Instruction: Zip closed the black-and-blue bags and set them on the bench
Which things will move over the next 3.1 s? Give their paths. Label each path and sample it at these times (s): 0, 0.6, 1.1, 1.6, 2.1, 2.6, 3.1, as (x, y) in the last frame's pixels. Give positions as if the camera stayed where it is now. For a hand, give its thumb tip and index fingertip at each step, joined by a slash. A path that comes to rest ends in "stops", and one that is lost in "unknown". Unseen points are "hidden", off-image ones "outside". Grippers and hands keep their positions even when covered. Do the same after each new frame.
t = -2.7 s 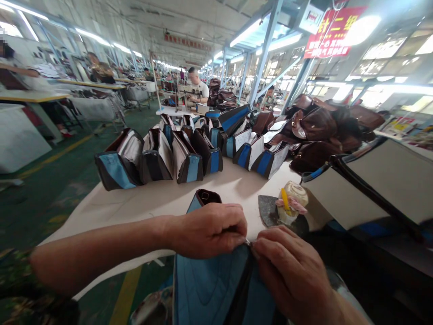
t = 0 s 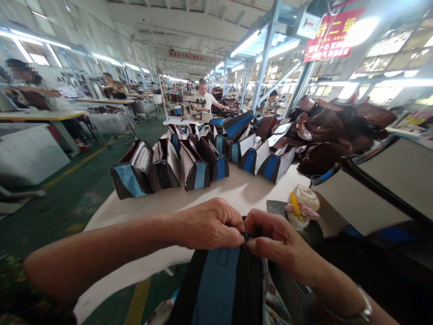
left hand: (238, 244)/(232, 247) (244, 241)/(234, 243) (247, 234)/(234, 237) (246, 238)/(236, 239) (239, 237)/(233, 241) (237, 237)/(229, 240) (254, 229)/(228, 241)
right hand: (248, 246)/(252, 244) (250, 242)/(254, 242) (250, 237)/(251, 236) (250, 240)/(251, 237) (249, 239)/(253, 240) (248, 238)/(252, 241) (258, 247)/(246, 250)

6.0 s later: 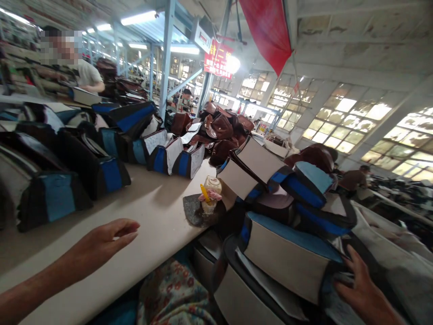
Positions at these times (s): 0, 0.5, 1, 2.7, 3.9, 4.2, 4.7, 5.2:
black-and-teal bag with beige panel: (291, 255) (268, 246) hidden hidden (259, 262) stops
black-and-blue bag with floral panel: (188, 162) (188, 162) (188, 162) (95, 321) outside outside outside outside
right hand: (336, 275)/(346, 247) (296, 256)/(297, 262) (225, 216)/(223, 208) unknown

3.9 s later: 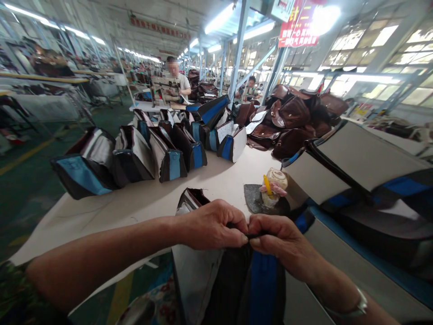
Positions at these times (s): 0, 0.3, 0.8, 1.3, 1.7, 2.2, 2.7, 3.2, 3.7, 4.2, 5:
black-and-blue bag with floral panel: (230, 266) (229, 267) (226, 271) (235, 278) (232, 270) (217, 255) (198, 259) (199, 259) (197, 265) (196, 269) (200, 262)
left hand: (244, 246)/(240, 246) (235, 234)/(240, 244) (256, 238)/(228, 249) (252, 268)/(241, 275) (214, 240)/(212, 243) (222, 228)/(218, 227) (211, 229)/(203, 228) (213, 226)/(201, 236) (209, 239)/(200, 245) (211, 240)/(200, 246) (191, 231)/(170, 236)
right hand: (251, 243)/(257, 249) (248, 240)/(252, 243) (253, 251)/(241, 257) (275, 245)/(263, 245) (255, 239)/(253, 243) (225, 220)/(233, 210) (217, 222)/(218, 218) (222, 223)/(218, 231) (230, 213)/(217, 218) (215, 234)/(223, 246) (196, 236)/(226, 243)

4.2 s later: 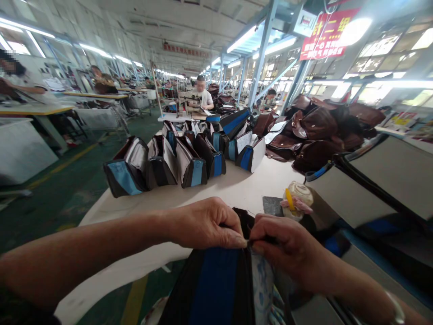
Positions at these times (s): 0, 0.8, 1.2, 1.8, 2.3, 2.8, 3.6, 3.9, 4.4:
black-and-blue bag with floral panel: (222, 277) (222, 272) (198, 263) (211, 265) (212, 267) (209, 273) (214, 272) (212, 273) (214, 280)
left hand: (250, 250)/(236, 254) (234, 238)/(210, 240) (201, 197)/(189, 206) (224, 198)/(231, 207) (231, 196)/(227, 212) (240, 278)/(232, 258) (234, 253)/(233, 255) (234, 252)/(235, 259) (243, 269)/(224, 269)
right hand: (252, 244)/(259, 258) (234, 243)/(261, 255) (255, 243)/(262, 246) (245, 223)/(246, 236) (240, 259)/(255, 243) (234, 291)/(249, 262) (242, 250)/(244, 255) (245, 253)/(241, 261) (253, 267)/(246, 275)

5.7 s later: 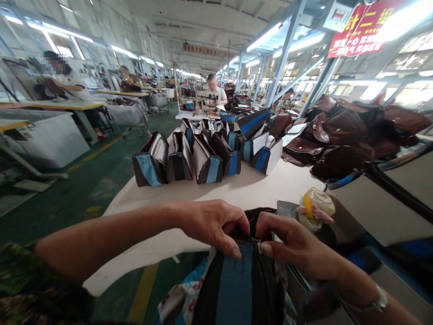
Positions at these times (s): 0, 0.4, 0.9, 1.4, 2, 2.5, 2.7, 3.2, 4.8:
black-and-blue bag with floral panel: (238, 275) (240, 276) (244, 279) (243, 275) (243, 273) (245, 274) (245, 274) (245, 278) outside
left hand: (240, 269)/(247, 242) (268, 268)/(253, 258) (262, 266)/(254, 262) (259, 254)/(247, 253) (250, 243)/(242, 251) (259, 249)/(245, 254) (271, 246)/(242, 245) (263, 257)/(246, 257) (430, 266)/(402, 256)
right hand: (260, 242)/(263, 244) (263, 248)/(269, 254) (262, 258)/(267, 253) (260, 244)/(266, 252) (270, 239)/(261, 244) (278, 257)/(261, 257) (279, 266)/(261, 257) (262, 244)/(269, 260) outside

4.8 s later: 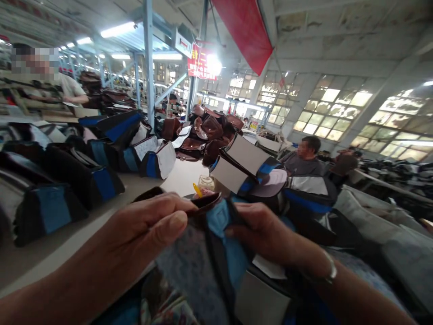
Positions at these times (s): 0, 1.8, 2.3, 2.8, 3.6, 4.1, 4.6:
black-and-blue bag with floral panel: (200, 253) hidden hidden hidden (212, 309) stops
black-and-blue bag with white panel: (157, 162) (157, 162) (149, 169) (135, 202) outside outside outside
left hand: (181, 219)/(185, 218) (81, 250)/(83, 248) (90, 253)/(87, 247) (68, 252)/(70, 247) outside outside outside
right hand: (224, 234)/(228, 240) (172, 190)/(169, 186) (146, 163)/(149, 160) (141, 196)/(144, 196) outside outside outside

